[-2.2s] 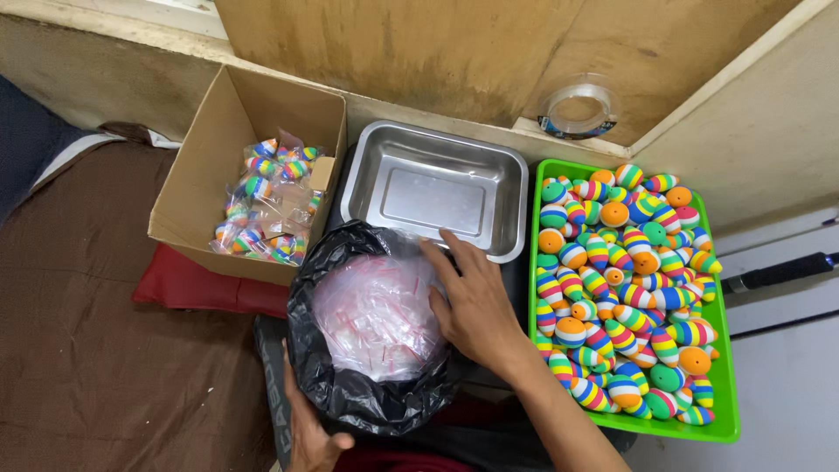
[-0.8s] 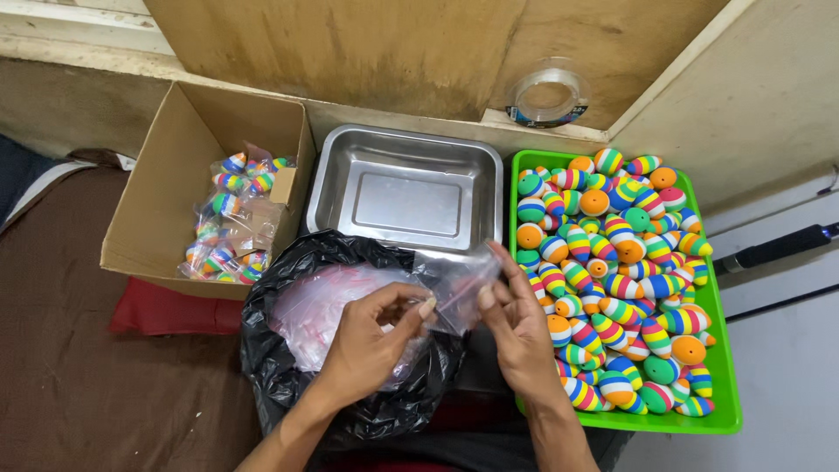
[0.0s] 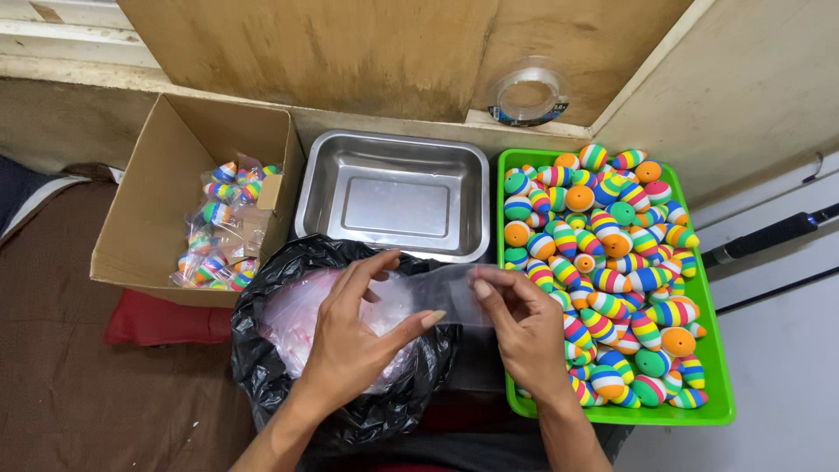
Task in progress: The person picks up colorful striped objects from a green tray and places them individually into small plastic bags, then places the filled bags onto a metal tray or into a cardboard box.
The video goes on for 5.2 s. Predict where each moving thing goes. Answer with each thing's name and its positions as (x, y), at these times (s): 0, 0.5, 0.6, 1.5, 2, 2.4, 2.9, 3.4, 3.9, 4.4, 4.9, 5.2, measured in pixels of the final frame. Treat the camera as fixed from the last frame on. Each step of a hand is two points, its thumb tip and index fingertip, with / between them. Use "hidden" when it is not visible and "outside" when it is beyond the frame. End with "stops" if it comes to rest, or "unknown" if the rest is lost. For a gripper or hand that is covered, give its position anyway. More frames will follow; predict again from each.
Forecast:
small clear zip bag: (443, 296) (463, 326) (464, 322) (467, 336) (473, 332) (457, 319) (465, 312) (469, 308) (445, 315) (438, 307) (443, 273) (450, 249)
striped float with green tip: (607, 382) (607, 382) (607, 382) (607, 382) (607, 382) (607, 382) (607, 381) (574, 333) (480, 271) (431, 314) (438, 282) (445, 261)
left hand: (434, 319)/(401, 253) (456, 311)/(448, 338) (453, 309)/(445, 337) (451, 338)/(453, 313) (482, 349)/(481, 295) (474, 349)/(457, 285) (478, 341)/(467, 279) (476, 330)/(480, 277) (445, 296)/(481, 273) (435, 271)/(475, 262) (456, 256)/(459, 226) (459, 223)/(466, 212)
right hand: (480, 287)/(471, 274) (492, 293)/(486, 314) (511, 293)/(498, 276) (493, 338)/(468, 309) (490, 364)/(478, 324) (616, 383)/(627, 353) (599, 393)/(616, 365) (577, 351)/(585, 312) (491, 290)/(499, 256) (462, 282)/(457, 274) (470, 242)/(465, 238) (484, 225)/(490, 187)

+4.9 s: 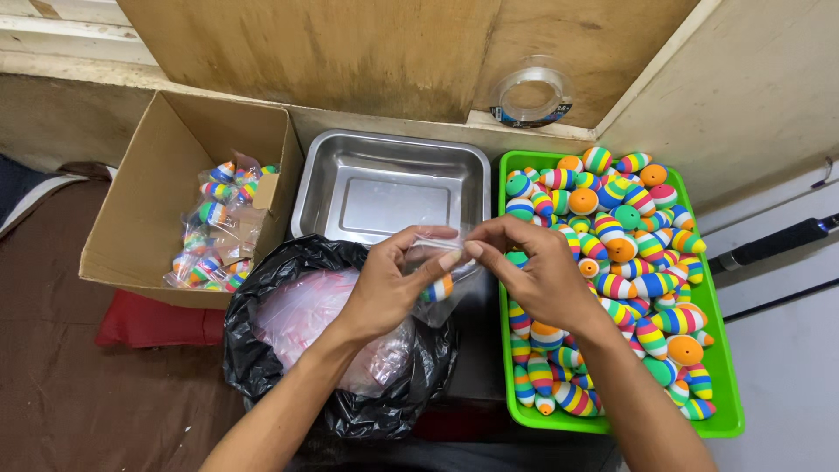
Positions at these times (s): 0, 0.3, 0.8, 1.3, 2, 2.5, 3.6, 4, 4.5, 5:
small clear zip bag: (442, 278) (449, 253) (455, 253) (455, 254) (465, 241) (469, 245) (468, 242) (468, 247) (469, 259) (476, 269)
striped float with green tip: (437, 287) (444, 265) (453, 262) (448, 265) (458, 255) (467, 271) (461, 260) (462, 263) (467, 271) (479, 279)
left hand: (455, 260)/(458, 230) (458, 226)/(466, 215) (460, 222)/(465, 219) (449, 224)/(453, 221) (477, 271)/(468, 230) (478, 282)/(475, 250) (455, 228)/(456, 221) (456, 234)/(457, 228) (468, 246)/(472, 244) (474, 255)/(479, 252)
right hand: (470, 246)/(464, 242) (485, 229)/(490, 190) (486, 229)/(480, 220) (489, 233)/(484, 232) (504, 227)/(499, 225) (512, 225)/(506, 227) (508, 230)/(505, 234) (500, 235)/(493, 235) (495, 245)/(488, 245) (490, 252)/(485, 255)

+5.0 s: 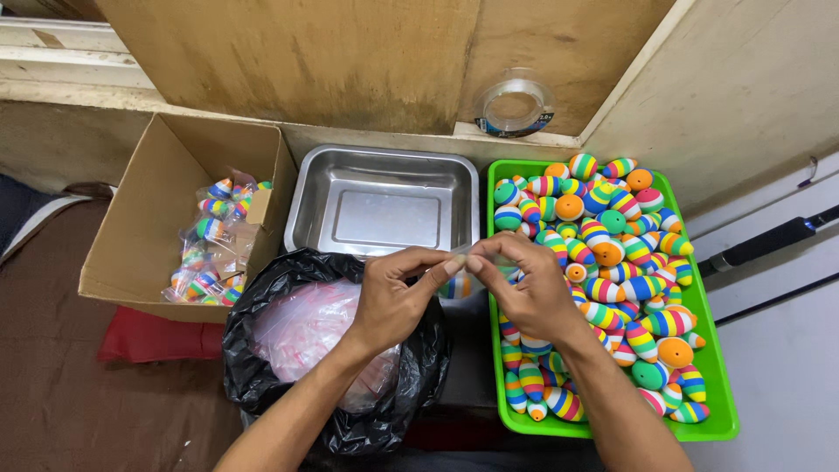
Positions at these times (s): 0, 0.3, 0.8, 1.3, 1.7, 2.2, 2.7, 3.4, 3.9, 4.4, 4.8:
small clear zip bag: (458, 275) (457, 279) (449, 287) (457, 282) (457, 280) (452, 280) (451, 267) (397, 178) (328, 150) (326, 155) (328, 157)
striped float with green tip: (455, 285) (450, 288) (442, 299) (445, 298) (447, 297) (441, 292) (447, 286) (395, 198) (331, 174) stops
left hand: (455, 262)/(460, 259) (453, 263)/(460, 259) (455, 268)/(457, 264) (454, 265)/(455, 262) (457, 266)/(449, 257) (452, 261)/(448, 255) (431, 252)/(445, 238) (309, 379)/(306, 365) (340, 388)/(337, 378) stops
right hand: (471, 259)/(466, 262) (467, 263)/(462, 265) (463, 268)/(459, 271) (472, 267)/(470, 272) (479, 267)/(472, 269) (477, 268)/(477, 270) (490, 250)/(483, 247) (433, 164)/(436, 169) (348, 145)/(356, 136) (344, 195)/(345, 173) (342, 199)/(348, 181)

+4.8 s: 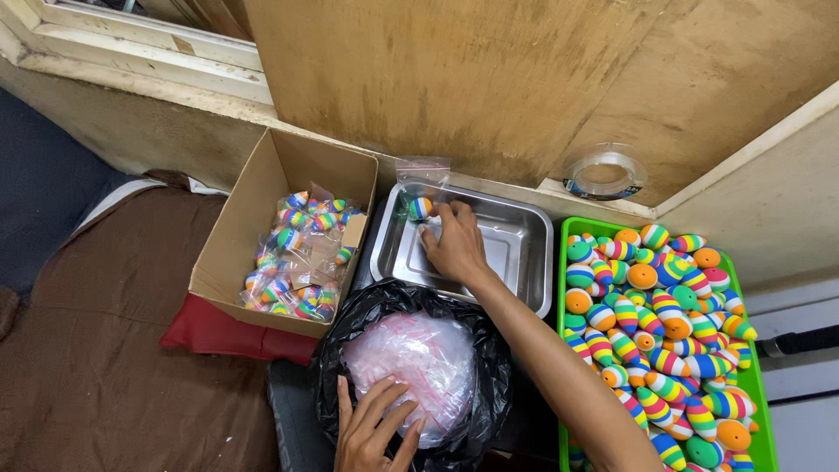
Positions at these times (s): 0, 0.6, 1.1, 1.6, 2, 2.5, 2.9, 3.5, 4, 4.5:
small clear zip bag: hidden hidden hidden hidden hidden (465, 380) (490, 356) (523, 396) (525, 417) (531, 422)
left hand: (421, 420)/(418, 409) (420, 419)/(418, 410) (421, 422)/(421, 410) (417, 413)/(411, 388) (415, 412)/(409, 385) (436, 416)/(424, 385) (450, 412)/(447, 392) (502, 392)/(508, 381) (535, 437)/(524, 400) (529, 424)/(524, 420)
right hand: (424, 231)/(431, 214) (421, 231)/(428, 211) (441, 249)/(448, 227) (450, 368)/(445, 339) (461, 367)/(446, 351) (490, 395)/(483, 384) (539, 372)/(526, 361) (561, 451)/(524, 396) (565, 395)/(554, 384) (584, 408)/(560, 392)

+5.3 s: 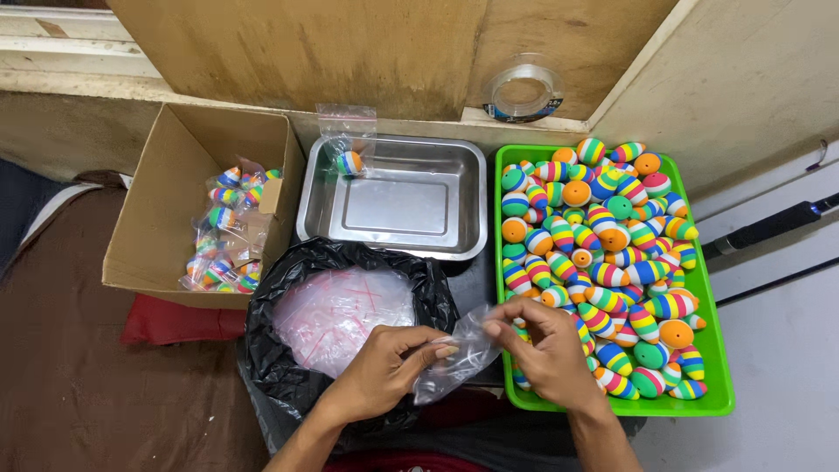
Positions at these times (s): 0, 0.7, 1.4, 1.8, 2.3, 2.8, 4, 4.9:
small clear zip bag: (456, 354) (459, 339) (461, 337) (479, 329) (492, 333) (472, 325) (493, 324) (482, 343)
striped float with orange tip: (675, 334) (675, 334) (675, 334) (675, 334) (675, 334) (675, 334) (597, 317) (479, 377)
left hand: (450, 347)/(452, 361) (441, 337)/(446, 327) (452, 335)/(451, 309) (497, 353)/(490, 294) (494, 343)/(502, 297) (490, 343)/(486, 297) (518, 352)/(509, 297) (502, 358)/(507, 303)
right hand: (489, 323)/(487, 325) (494, 336)/(494, 332) (489, 359)/(477, 313) (482, 362)/(477, 328) (501, 386)/(488, 338) (737, 326)/(738, 312) (607, 337)/(614, 302) (513, 326)/(518, 323)

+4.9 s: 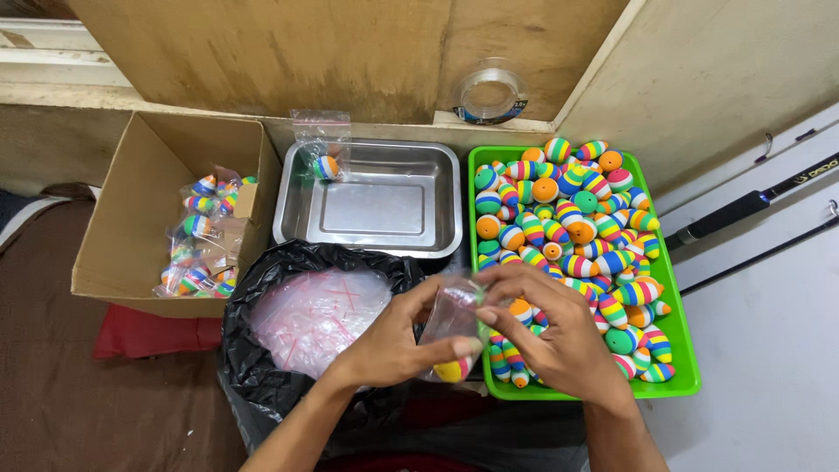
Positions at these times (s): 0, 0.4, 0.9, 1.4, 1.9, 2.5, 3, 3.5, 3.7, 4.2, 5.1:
small clear zip bag: (454, 332) (445, 305) (442, 305) (444, 308) (441, 330) (438, 328) (435, 345) (428, 331) (427, 322) (428, 307) (358, 151)
striped float with orange tip: (452, 366) (441, 333) (439, 323) (435, 323) (436, 342) (431, 339) (436, 367) (421, 348) (424, 339) (416, 329) (348, 170)
left hand: (472, 345)/(478, 293) (462, 358)/(462, 308) (425, 290)/(431, 287) (431, 299)/(434, 296) (435, 319)/(444, 313) (427, 315)/(436, 309) (420, 315)/(432, 311) (402, 312)/(411, 305) (406, 336)/(397, 272) (445, 355)/(438, 309) (342, 365)/(331, 329)
right hand: (481, 313)/(487, 310) (490, 296)/(495, 263) (485, 298)/(488, 274) (472, 308)/(471, 288) (453, 315)/(453, 316) (457, 319)/(460, 319) (470, 313)/(469, 316) (475, 321)/(467, 298) (467, 308)/(461, 309) (469, 288)/(463, 288) (382, 143)/(382, 150)

